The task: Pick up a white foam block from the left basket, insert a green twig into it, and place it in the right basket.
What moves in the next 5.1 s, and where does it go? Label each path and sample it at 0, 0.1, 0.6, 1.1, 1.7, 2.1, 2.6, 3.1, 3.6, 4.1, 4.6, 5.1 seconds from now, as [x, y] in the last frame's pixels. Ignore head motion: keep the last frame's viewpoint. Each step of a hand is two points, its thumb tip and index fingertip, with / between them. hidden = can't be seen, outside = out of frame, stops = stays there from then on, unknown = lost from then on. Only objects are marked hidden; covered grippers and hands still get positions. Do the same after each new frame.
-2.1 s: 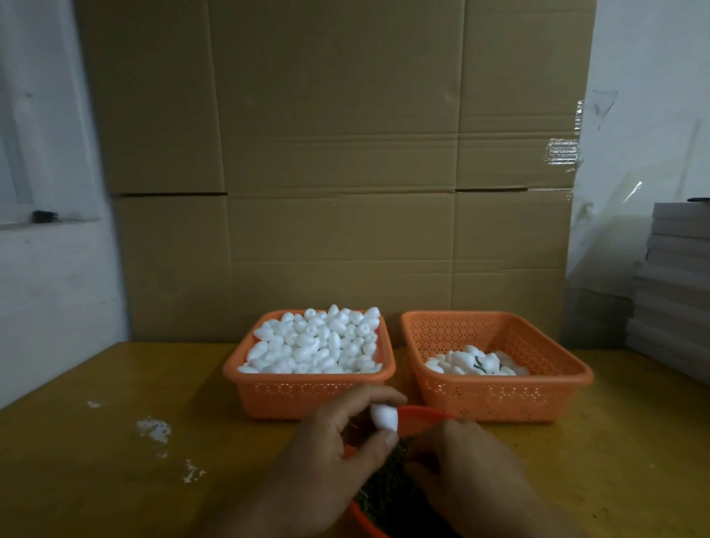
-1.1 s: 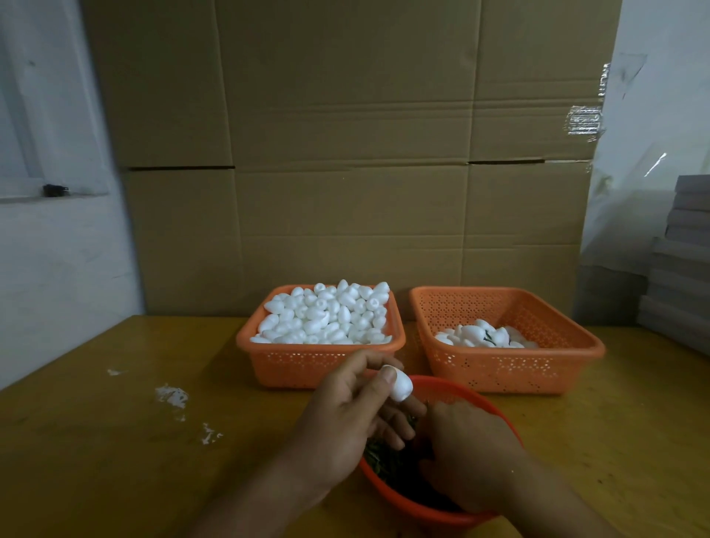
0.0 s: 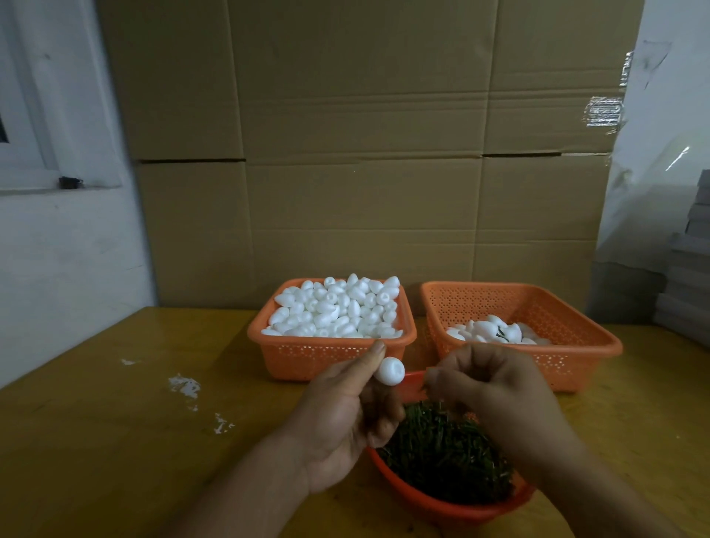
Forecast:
white foam bud: [389, 372] [388, 371] [388, 374] [393, 381] [402, 354] [402, 353] [402, 354] [446, 328] [485, 313] [477, 323] [498, 320] [525, 317]
left hand: [389, 344]/[404, 368] [389, 343]/[401, 370] [389, 341]/[398, 381] [395, 345]/[403, 385] [418, 365]/[411, 352] [412, 360]/[418, 350] [410, 361]/[420, 354] [427, 389]/[408, 330] [432, 407]/[423, 377] [437, 411]/[426, 373] [437, 418]/[418, 385] [420, 412]/[409, 381]
right hand: [425, 376]/[437, 387] [433, 371]/[437, 379] [425, 387]/[423, 385] [403, 388]/[411, 390] [409, 378]/[410, 384] [403, 377]/[403, 393] [402, 376]/[401, 392] [441, 345]/[448, 362] [489, 316]/[506, 338] [468, 317]/[501, 327] [481, 310]/[481, 324] [446, 339]/[443, 346]

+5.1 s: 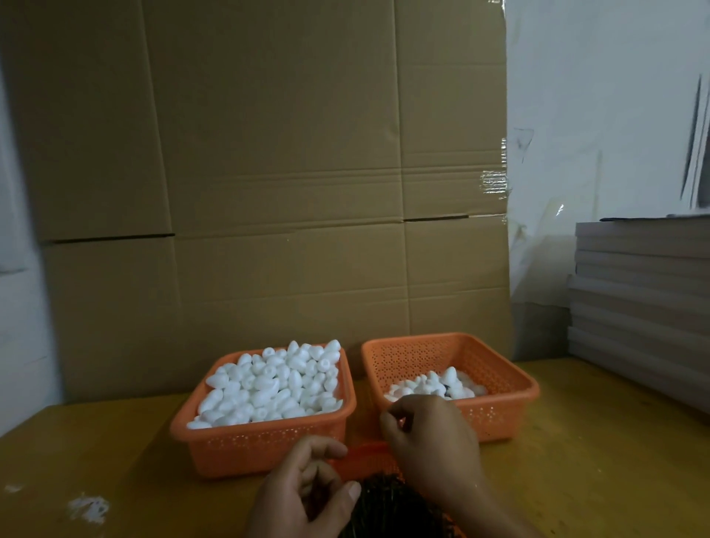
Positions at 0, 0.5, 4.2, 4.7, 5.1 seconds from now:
left hand: [358, 498]/[344, 464] [329, 474]/[320, 444] unknown
right hand: [381, 409]/[380, 415] [362, 459]/[366, 454] unknown

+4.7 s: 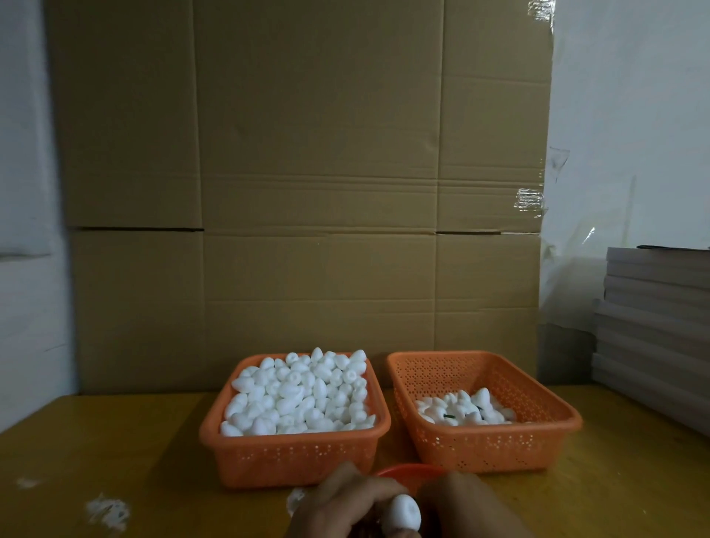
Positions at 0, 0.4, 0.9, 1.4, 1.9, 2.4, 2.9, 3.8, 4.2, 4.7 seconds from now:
white foam bud: hidden hidden [372, 488] [369, 487] [365, 485] [370, 489] [364, 491] [361, 465] [358, 466] [366, 462]

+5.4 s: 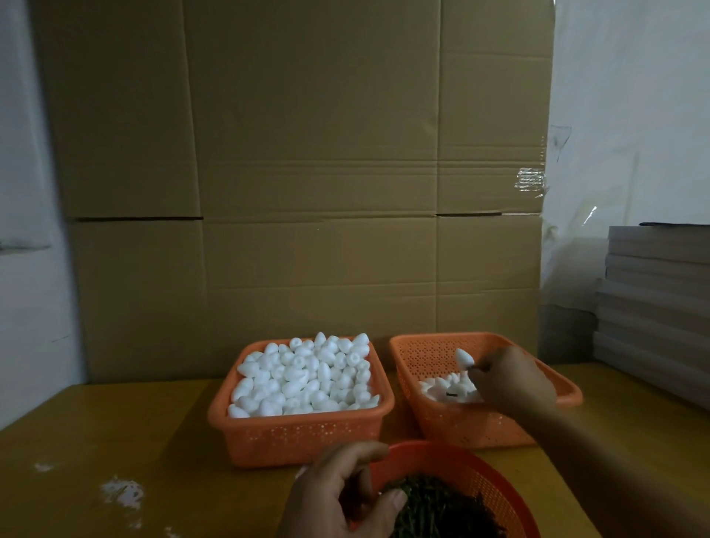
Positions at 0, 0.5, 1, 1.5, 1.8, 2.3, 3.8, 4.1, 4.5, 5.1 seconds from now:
white foam bud: [465, 359] [466, 374] stops
white foam bud: hidden hidden hidden hidden hidden hidden [346, 397] [366, 450] [389, 472] [398, 464]
left hand: [413, 513]/[401, 455] [411, 514]/[403, 466] [409, 503]/[406, 483] [342, 447]/[371, 452] [322, 373]/[330, 370] [324, 394]/[328, 336] [348, 407]/[354, 394] [366, 465]/[380, 445] [397, 467]/[418, 458] [419, 476]/[416, 449]
right hand: [471, 368]/[479, 386] [470, 373]/[479, 378] [469, 362]/[456, 378] [437, 481]/[404, 479] [431, 490]/[397, 473] [426, 488]/[395, 472] [434, 494]/[400, 484] [432, 501]/[404, 493] outside/[396, 520] [425, 516]/[420, 508]

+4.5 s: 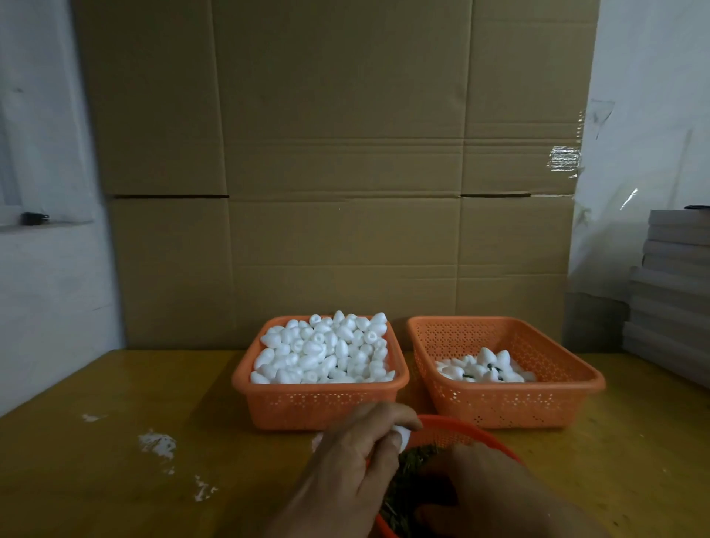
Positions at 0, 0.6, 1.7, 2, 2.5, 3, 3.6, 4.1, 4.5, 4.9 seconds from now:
white foam bud: [399, 437] [408, 431] [382, 417] [382, 418] [385, 419] [387, 423] [388, 418] [392, 406] stops
left hand: [407, 433]/[428, 426] [428, 442]/[427, 418] [376, 394]/[398, 415] [378, 396]/[400, 419] [380, 394]/[400, 419] [387, 402]/[395, 424] [403, 419]/[397, 416] [407, 419]/[410, 407] [405, 409]/[411, 412] [405, 410]/[412, 409]
right hand: [409, 506]/[406, 486] [434, 484]/[430, 477] [414, 441]/[406, 421] [413, 439]/[403, 420] [410, 432]/[403, 417] [402, 435]/[393, 419] [400, 441]/[384, 425] [394, 439]/[389, 440] [387, 444]/[385, 445] [394, 446]/[386, 446]

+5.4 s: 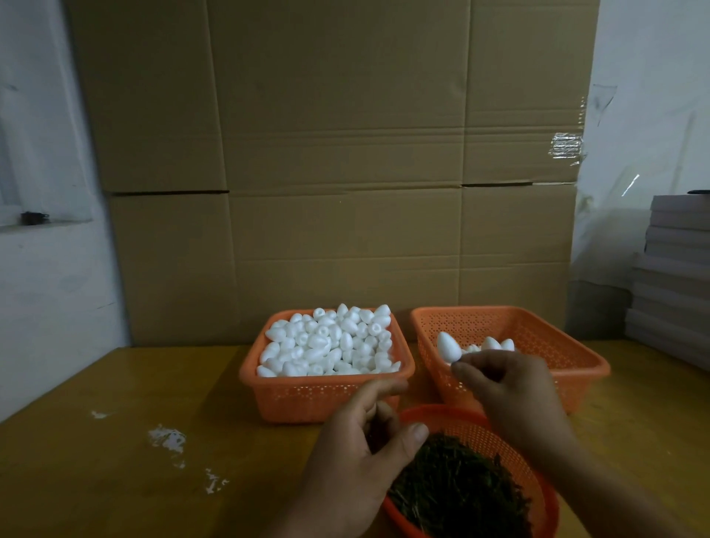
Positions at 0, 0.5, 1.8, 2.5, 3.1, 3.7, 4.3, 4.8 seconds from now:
white foam bud: [448, 347] [474, 350] hidden hidden hidden hidden hidden hidden
white foam bud: hidden hidden hidden hidden [318, 336] [388, 412] [413, 425] [411, 423]
left hand: [430, 432]/[418, 384] [427, 441]/[423, 410] [308, 358]/[312, 348] [309, 366]/[298, 345] [328, 332]/[320, 335] [394, 422]/[407, 394] [426, 445]/[424, 407] [423, 431]/[418, 406]
right hand: [453, 367]/[448, 370] [475, 348]/[489, 357] [438, 418]/[426, 386] [436, 420]/[424, 391] [432, 425]/[422, 395] [431, 450]/[421, 439] [431, 491]/[426, 474] [434, 476]/[423, 455]

